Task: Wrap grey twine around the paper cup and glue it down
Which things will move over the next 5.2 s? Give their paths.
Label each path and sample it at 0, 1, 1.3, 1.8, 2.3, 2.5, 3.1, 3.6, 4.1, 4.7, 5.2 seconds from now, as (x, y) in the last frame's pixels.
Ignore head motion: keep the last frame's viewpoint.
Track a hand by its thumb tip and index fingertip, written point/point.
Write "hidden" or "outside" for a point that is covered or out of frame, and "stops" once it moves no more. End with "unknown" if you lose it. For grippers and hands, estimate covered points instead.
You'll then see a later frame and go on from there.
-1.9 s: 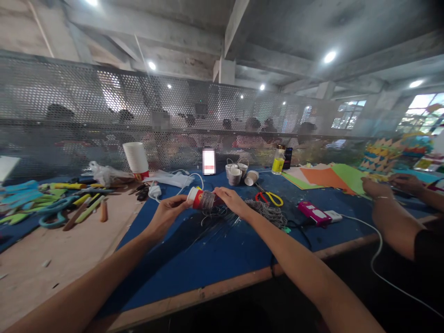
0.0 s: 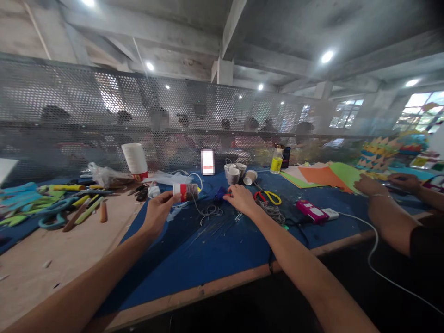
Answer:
blue hot glue gun: (223, 193) (217, 183) (214, 189) (210, 194) stops
right hand: (225, 196)/(229, 193) (213, 190)/(211, 196) (207, 197)/(210, 200) (205, 202)/(212, 206) stops

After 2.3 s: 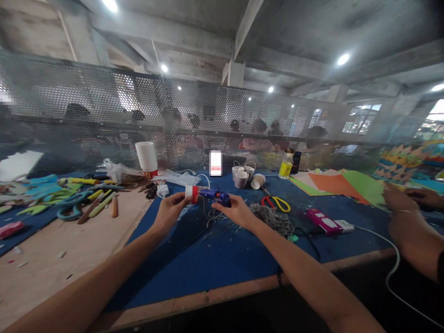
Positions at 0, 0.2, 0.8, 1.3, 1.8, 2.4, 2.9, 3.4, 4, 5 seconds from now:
blue hot glue gun: (219, 197) (219, 197) (218, 197) (219, 197) (218, 197) (218, 198) (219, 197) (221, 196) (229, 191) hidden
right hand: (213, 205)/(218, 207) (213, 205)/(217, 206) (213, 205)/(218, 205) (213, 206)/(220, 207) (213, 206)/(218, 206) (213, 207)/(219, 207) (214, 205)/(220, 205) (215, 204)/(221, 204) (223, 194)/(228, 191) (215, 206)/(213, 201)

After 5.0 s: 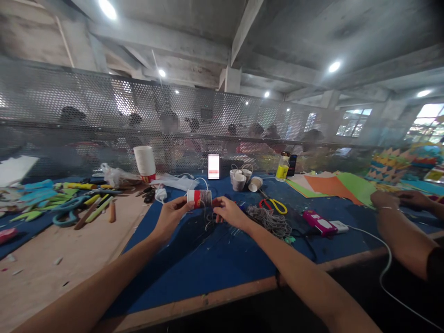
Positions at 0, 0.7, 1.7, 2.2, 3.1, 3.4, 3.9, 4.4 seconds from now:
red and white paper cup wrapped in twine: (199, 199) (200, 201) (209, 213) (209, 214) (209, 214) stops
grey twine: (211, 216) (215, 217) (223, 221) (223, 221) (225, 223) (225, 223) stops
left hand: (197, 202)/(198, 201) (198, 203)/(198, 204) (207, 213)/(206, 219) stops

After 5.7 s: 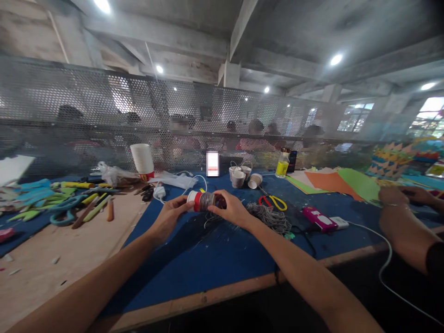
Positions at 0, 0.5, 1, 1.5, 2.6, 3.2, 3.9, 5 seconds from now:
red and white paper cup wrapped in twine: (201, 202) (202, 204) (204, 205) (192, 198) (190, 196) (188, 196) (194, 197) (192, 198)
blue hot glue gun: hidden (223, 199) (223, 199) hidden (231, 180) (238, 174) (219, 186) (215, 190)
left hand: (197, 202)/(198, 201) (199, 204)/(197, 205) (200, 207)/(200, 207) (191, 199)/(190, 199) (189, 199)/(188, 198) (187, 198)/(185, 197) (191, 200)/(191, 199) (190, 200)/(190, 196)
right hand: (208, 209)/(212, 195) (222, 196)/(216, 189) (220, 199)/(216, 199) (209, 207)/(209, 215) (228, 187)/(232, 182) (226, 187)/(228, 186) (213, 201)/(208, 205) (211, 208)/(208, 210)

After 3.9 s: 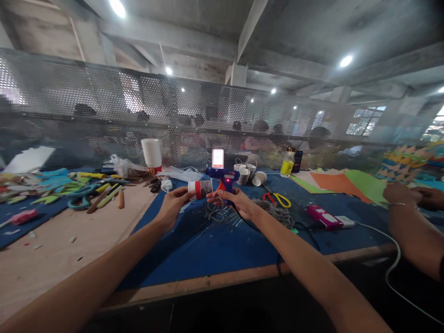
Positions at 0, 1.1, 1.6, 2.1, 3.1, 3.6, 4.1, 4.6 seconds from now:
blue hot glue gun: (225, 178) (221, 181) (222, 181) (224, 186) (222, 188) stops

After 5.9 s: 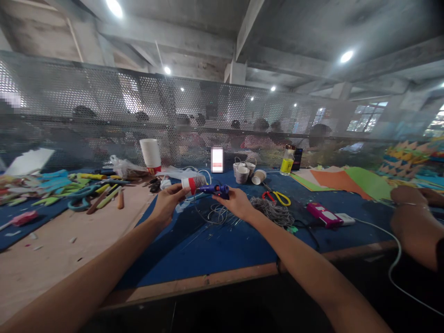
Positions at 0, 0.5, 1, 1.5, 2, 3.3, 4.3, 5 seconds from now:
red and white paper cup wrapped in twine: (194, 185) (195, 187) (199, 188) (199, 186) (202, 188) (211, 203) stops
blue hot glue gun: (218, 191) (228, 180) (228, 190) (229, 191) (229, 191) hidden hidden hidden
grey twine: (218, 215) (218, 215) (218, 215) (216, 211) (215, 212) (226, 214) stops
left hand: (193, 188)/(191, 186) (193, 188)/(192, 188) (196, 192)/(195, 188) (197, 191)/(197, 186) (199, 192)/(199, 188) (206, 203)/(209, 201) stops
right hand: (213, 197)/(218, 192) (223, 186)/(229, 179) (232, 197)/(234, 190) (213, 198)/(212, 197) (207, 202)/(208, 200) (214, 190)/(216, 192) stops

